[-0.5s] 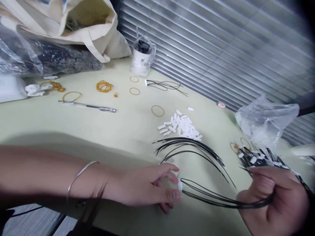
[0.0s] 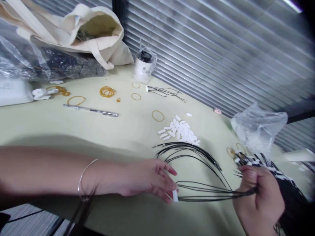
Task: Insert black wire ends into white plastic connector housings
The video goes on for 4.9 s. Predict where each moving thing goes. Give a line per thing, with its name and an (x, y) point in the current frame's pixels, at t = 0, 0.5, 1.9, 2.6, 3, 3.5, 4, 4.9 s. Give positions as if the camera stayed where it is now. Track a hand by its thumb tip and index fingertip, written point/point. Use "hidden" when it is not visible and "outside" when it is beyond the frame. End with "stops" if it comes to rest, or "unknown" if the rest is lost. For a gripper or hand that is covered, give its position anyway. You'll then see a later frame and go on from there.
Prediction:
white connector housing with black wires: (175, 195) (170, 197) (171, 170) (170, 177) (172, 200) (171, 168) stops
thin black wire: hidden hidden (189, 170) (176, 173) hidden hidden hidden hidden
thin black wire: hidden hidden hidden (191, 151) (171, 160) (201, 169) (195, 169) (197, 169)
left hand: (182, 190)/(177, 177) (171, 203)/(174, 203) (176, 169)/(170, 166) (173, 181)/(168, 178) (171, 199)/(171, 202) (176, 166)/(170, 163) (177, 169)/(170, 165) (174, 168)/(168, 166)

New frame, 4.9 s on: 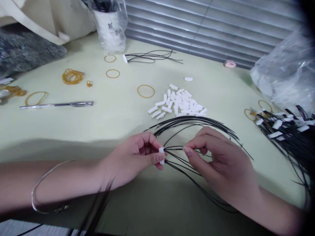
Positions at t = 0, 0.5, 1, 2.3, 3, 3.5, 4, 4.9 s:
white connector housing with black wires: (162, 155) (162, 157) (168, 180) (163, 155) (163, 157) (163, 161) (165, 164) (162, 151)
thin black wire: (197, 151) (186, 154) hidden hidden hidden hidden hidden hidden
thin black wire: hidden hidden (171, 137) (191, 151) (176, 152) (170, 157) hidden hidden
thin black wire: hidden hidden hidden hidden hidden (203, 125) (180, 130) (173, 156)
left hand: (167, 154)/(160, 152) (168, 157)/(160, 153) (168, 179)/(165, 179) (170, 155)/(161, 151) (170, 157)/(161, 153) (171, 161)/(161, 154) (171, 166)/(163, 160) (168, 151)/(159, 147)
right hand: (186, 149)/(187, 155) (176, 152)/(178, 159) (174, 144)/(172, 141) (184, 148)/(181, 154) (181, 158)/(180, 162) (177, 164)/(175, 171) (183, 129)/(182, 129) (179, 159)/(177, 162)

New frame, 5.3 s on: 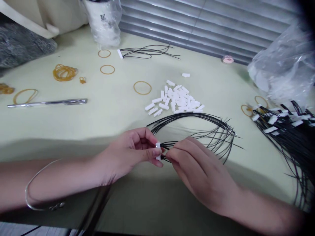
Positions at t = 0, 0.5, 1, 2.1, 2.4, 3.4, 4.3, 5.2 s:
white connector housing with black wires: (158, 151) (164, 165) (161, 156) (154, 138) (154, 139) (159, 152) (157, 144) (182, 139)
thin black wire: hidden hidden (160, 121) (167, 142) (163, 142) hidden hidden hidden
thin black wire: hidden hidden hidden hidden hidden (183, 120) (171, 149) hidden
left hand: (166, 151)/(156, 146) (167, 167)/(162, 161) (167, 156)/(160, 152) (158, 136)/(153, 132) (158, 137)/(153, 134) (164, 152)/(160, 148) (160, 142)/(156, 139) (165, 164)/(170, 142)
right hand: (172, 159)/(168, 163) (168, 121)/(164, 118) (164, 119)/(162, 121) (178, 144)/(172, 146) (174, 146)/(168, 148) (178, 124)/(174, 126) (177, 151)/(176, 158) outside

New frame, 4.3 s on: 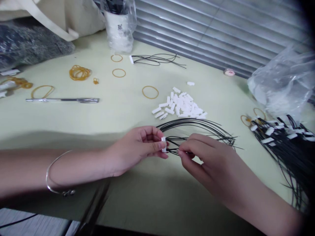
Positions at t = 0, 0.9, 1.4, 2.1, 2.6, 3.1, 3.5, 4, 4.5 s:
white connector housing with black wires: (164, 145) (187, 142) hidden hidden hidden hidden hidden hidden hidden
bunch of loose black wires: (192, 121) (192, 121) (192, 121) (192, 121) (192, 121) (192, 121) (192, 121) (192, 121) (182, 122)
left hand: (168, 143)/(163, 140) (174, 163)/(179, 144) (163, 165)/(180, 150) (157, 158)/(173, 138) (150, 148)/(170, 141) unknown
right hand: (182, 153)/(181, 159) outside outside/(280, 132) outside (295, 171)/outside (270, 140)/(284, 126) (281, 143)/(305, 129) (214, 116)/(211, 111) (202, 119)/(199, 119)

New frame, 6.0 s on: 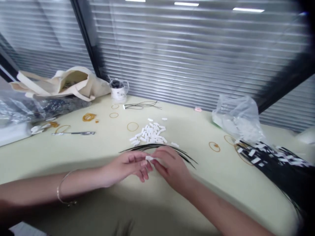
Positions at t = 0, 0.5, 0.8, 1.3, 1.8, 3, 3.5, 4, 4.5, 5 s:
white plastic connector housing: (150, 159) (145, 201) outside (135, 193) (128, 159) (128, 160) (128, 161) (127, 167) (128, 165) (127, 160)
thin black wire: hidden (132, 154) (132, 154) (139, 166) (138, 156) (142, 158) (142, 158) (137, 161) (135, 159) (132, 153)
thin black wire: hidden hidden hidden hidden hidden hidden hidden hidden (147, 148) (140, 160)
left hand: (150, 161)/(154, 162) (148, 206)/(146, 208) outside (135, 196)/(140, 197) (129, 160)/(130, 163) (131, 161)/(129, 165) (131, 163)/(129, 165) (131, 168)/(129, 170) (131, 167)/(130, 170) (130, 160)/(129, 162)
right hand: (156, 159)/(154, 157) (152, 187)/(153, 184) (139, 164)/(134, 160) (137, 171)/(136, 169) (139, 160)/(137, 161) (139, 159)/(138, 164) (139, 160)/(138, 164) (136, 164)/(134, 166) (146, 151)/(145, 152) (142, 163)/(139, 164)

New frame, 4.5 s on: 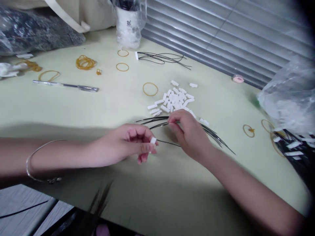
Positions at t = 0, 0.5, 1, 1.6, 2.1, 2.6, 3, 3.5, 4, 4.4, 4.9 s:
white plastic connector housing: (153, 143) (151, 137) (151, 138) (150, 144) (154, 153) (155, 155) (154, 158) (155, 148) (153, 140) (153, 143) (153, 143)
thin black wire: (177, 145) (170, 134) (168, 132) (177, 131) (167, 131) (169, 147) (170, 151) (171, 144) (163, 132) (166, 133) (171, 133)
thin black wire: (175, 123) (170, 139) (166, 137) (158, 144) (169, 150) (177, 159) (180, 163) (178, 154) (163, 137) (164, 140) (170, 141)
thin black wire: hidden hidden hidden hidden hidden hidden (162, 122) (176, 125) (168, 140) (169, 140) (170, 147)
left hand: (158, 148)/(155, 150) (156, 138)/(154, 140) (155, 141)/(154, 141) (155, 146)/(151, 149) (157, 159)/(153, 159) (158, 163)/(154, 163) (157, 166)/(153, 165) (158, 153)/(155, 154) (158, 142)/(158, 143) (158, 145)/(158, 146) (157, 147)/(157, 147)
right hand: (172, 126)/(171, 127) (171, 143)/(168, 144) (170, 142)/(168, 143) (162, 146)/(160, 149) (164, 141)/(164, 142) (163, 126)/(162, 126) (164, 127)/(161, 129) (166, 126)/(165, 125) (173, 143)/(172, 146) (173, 143)/(174, 146) (172, 150)/(173, 156)

